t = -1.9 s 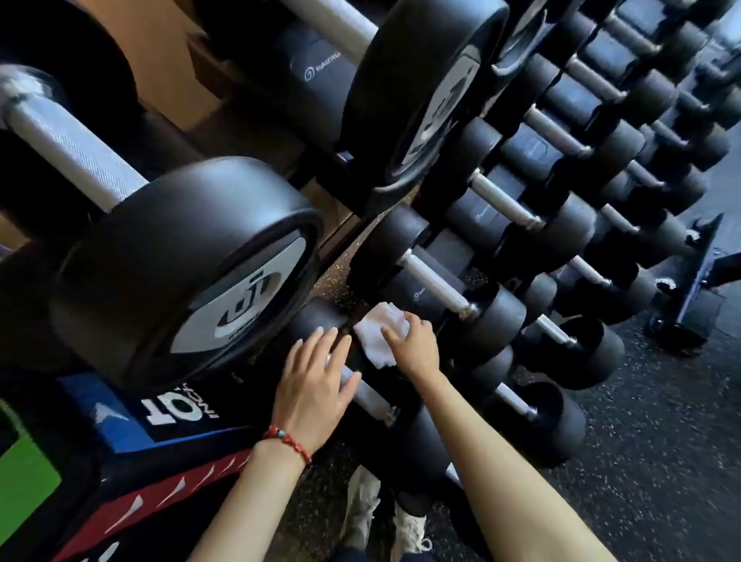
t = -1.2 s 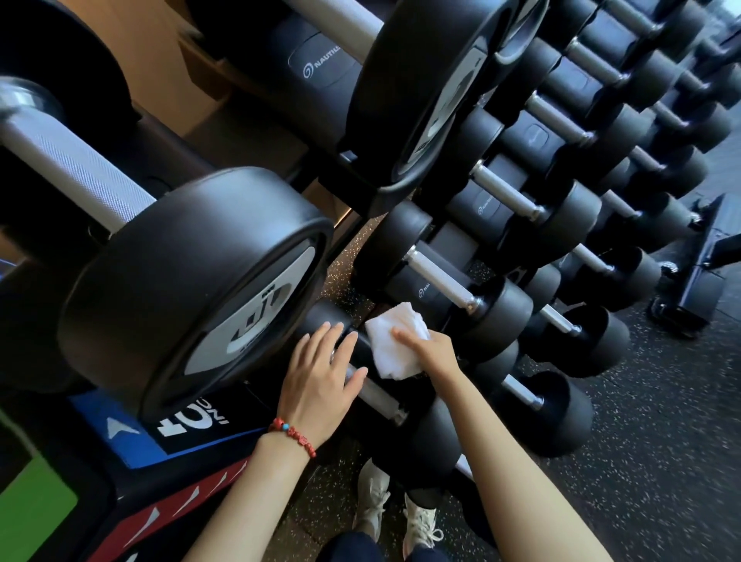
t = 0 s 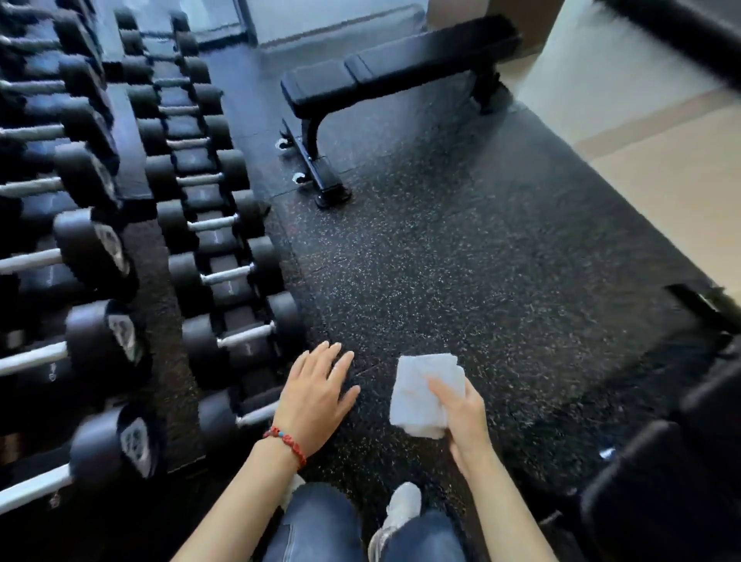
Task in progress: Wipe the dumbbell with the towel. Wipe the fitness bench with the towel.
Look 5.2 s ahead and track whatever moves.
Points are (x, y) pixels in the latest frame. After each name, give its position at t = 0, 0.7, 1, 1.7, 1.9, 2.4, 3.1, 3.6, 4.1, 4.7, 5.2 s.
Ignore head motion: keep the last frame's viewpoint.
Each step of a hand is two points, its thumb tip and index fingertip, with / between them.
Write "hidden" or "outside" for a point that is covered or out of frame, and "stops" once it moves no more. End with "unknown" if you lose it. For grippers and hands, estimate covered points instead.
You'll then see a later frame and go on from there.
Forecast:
folded white towel: (425, 394) (685, 534) outside outside (691, 559) (665, 549) (639, 543) (637, 546) (645, 554) (671, 536) (690, 518)
left hand: (354, 386)/(344, 364) (624, 425)/(605, 402) (669, 456)/(646, 430) (687, 554)/(649, 523) (644, 541)/(616, 512) (602, 533)/(589, 501) (599, 534)/(583, 503) (598, 539)/(581, 508) (607, 535)/(592, 503) (622, 528)/(610, 498) (625, 523)/(610, 494)
right hand: (422, 379)/(429, 372) (699, 525)/(711, 534) outside outside (694, 545)/(702, 537) (649, 536)/(668, 523) (628, 534)/(641, 521) (626, 539)/(639, 524) (635, 544)/(648, 533) (660, 527)/(675, 515) (680, 513)/(690, 497)

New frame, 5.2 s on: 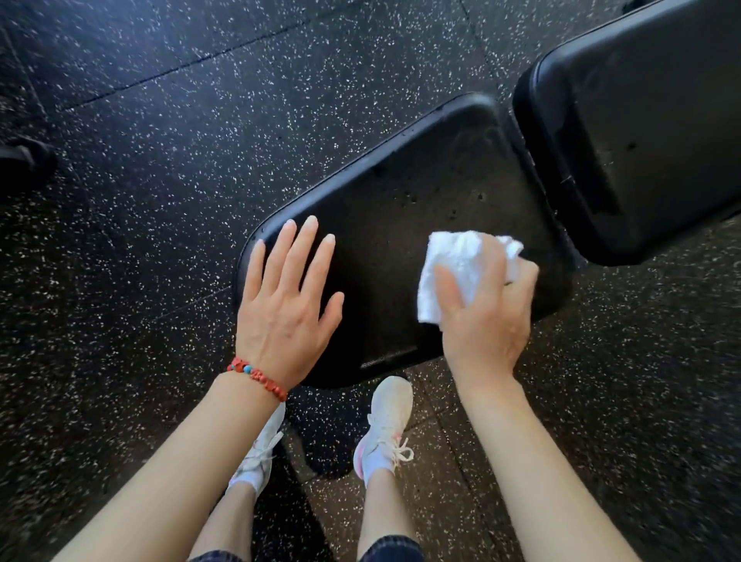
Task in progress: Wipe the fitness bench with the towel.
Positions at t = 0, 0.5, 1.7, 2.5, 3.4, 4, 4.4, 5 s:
folded white towel: (462, 272) (398, 223) (475, 127) (629, 262) (624, 194) (678, 173) (687, 82) (673, 39)
left hand: (332, 282)/(321, 233) (337, 280)/(320, 233) (384, 266)/(368, 220) (482, 244)/(463, 195) (505, 197)/(495, 148) (574, 157)/(565, 109) (577, 151)/(568, 105) (584, 144)/(568, 100)
right hand: (442, 262)/(478, 238) (379, 215)/(406, 193) (451, 108)/(486, 83) (620, 245)/(650, 225) (590, 182)/(642, 169) (653, 160)/(690, 151) (676, 60)/(697, 60) (661, 19)/(684, 10)

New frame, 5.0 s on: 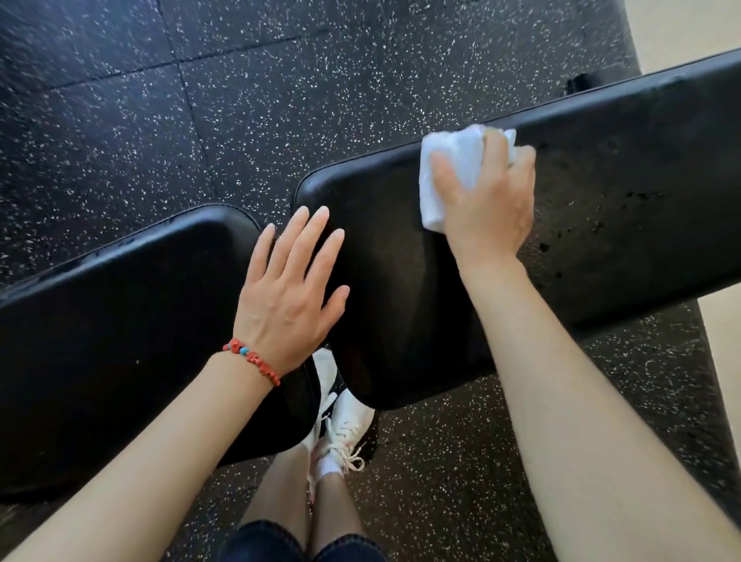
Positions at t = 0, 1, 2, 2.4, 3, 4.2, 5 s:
folded white towel: (462, 174) (547, 136) (507, 251) (467, 325) (561, 305) (633, 201) (596, 127)
left hand: (340, 276)/(331, 225) (372, 253)/(346, 205) (392, 286)/(365, 240) (409, 330)/(386, 282) (497, 301)/(473, 257) (536, 228)/(505, 192) (537, 189)/(508, 148)
right hand: (438, 155)/(479, 144) (524, 111)/(546, 111) (495, 240)/(526, 220) (451, 317)/(476, 295) (547, 300)/(572, 275) (629, 185)/(646, 168) (587, 112)/(602, 106)

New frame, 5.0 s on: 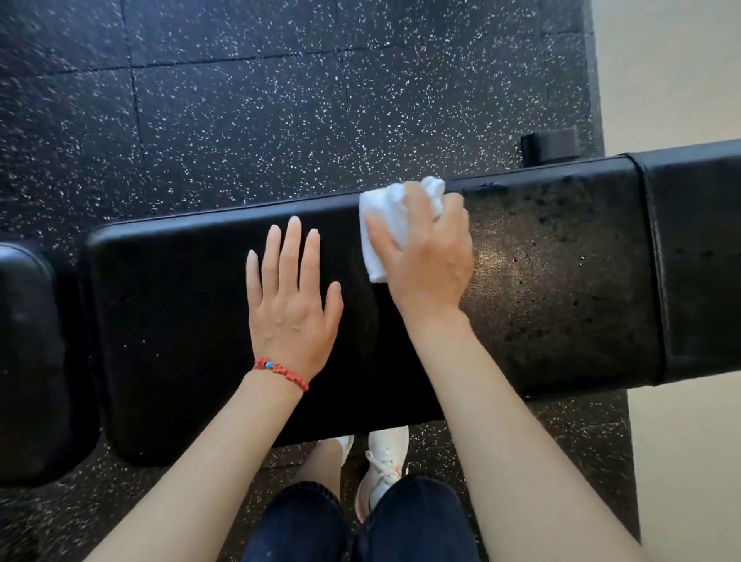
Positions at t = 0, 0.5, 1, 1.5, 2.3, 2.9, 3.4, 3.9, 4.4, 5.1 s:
folded white towel: (397, 224) (460, 208) (499, 200) (519, 234) (627, 293) (622, 350) (719, 310) (711, 296) (690, 174) outside
left hand: (328, 275)/(306, 230) (407, 262)/(390, 217) (410, 259)/(389, 219) (451, 276)/(432, 233) (434, 335)/(416, 290) (479, 341)/(463, 296) (601, 300)/(583, 256) (613, 260)/(588, 220) (609, 256)/(588, 218) (630, 245)/(615, 200)
right hand: (381, 209)/(412, 202) (439, 193)/(468, 185) (480, 187)/(505, 181) (500, 222)/(520, 214) (611, 283)/(645, 272) (599, 336)/(634, 322) (699, 291)/(726, 278) (687, 282)/(721, 267) (688, 157)/(703, 148) outside

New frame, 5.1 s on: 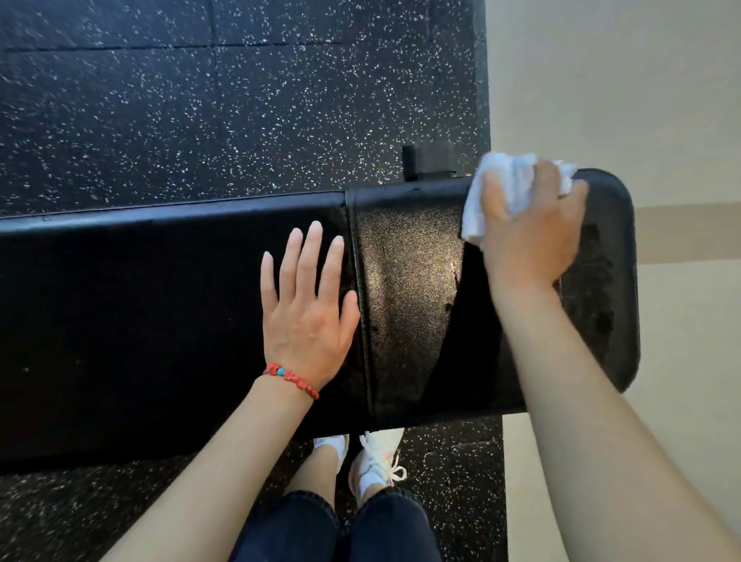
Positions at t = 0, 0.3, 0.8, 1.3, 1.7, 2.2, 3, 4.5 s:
folded white towel: (512, 195) (480, 232) (416, 298) (460, 353) (554, 330) (575, 318) (621, 341) outside
left hand: (346, 284)/(331, 236) (342, 286)/(329, 240) (347, 318)/(336, 275) (387, 337)/(377, 291) (433, 331)/(423, 284) (449, 317)/(442, 267) (506, 330)/(499, 282) outside/(727, 535)
right hand: (488, 177)/(528, 167) (459, 218)/(494, 206) (400, 287)/(434, 274) (450, 344)/(476, 323) (532, 315)/(564, 300) (564, 295)/(575, 289) (596, 326)/(623, 311) outside

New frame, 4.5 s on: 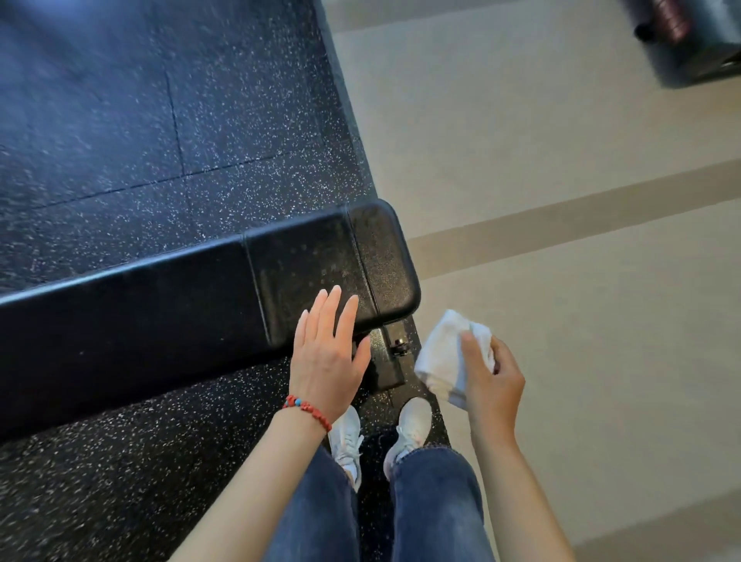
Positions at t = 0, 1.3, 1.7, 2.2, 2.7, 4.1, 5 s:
folded white towel: (453, 357) outside outside outside outside outside outside
left hand: (364, 335)/(350, 304) (633, 114)/(576, 111) outside outside outside outside outside
right hand: (462, 331)/(464, 332) outside outside outside outside outside outside

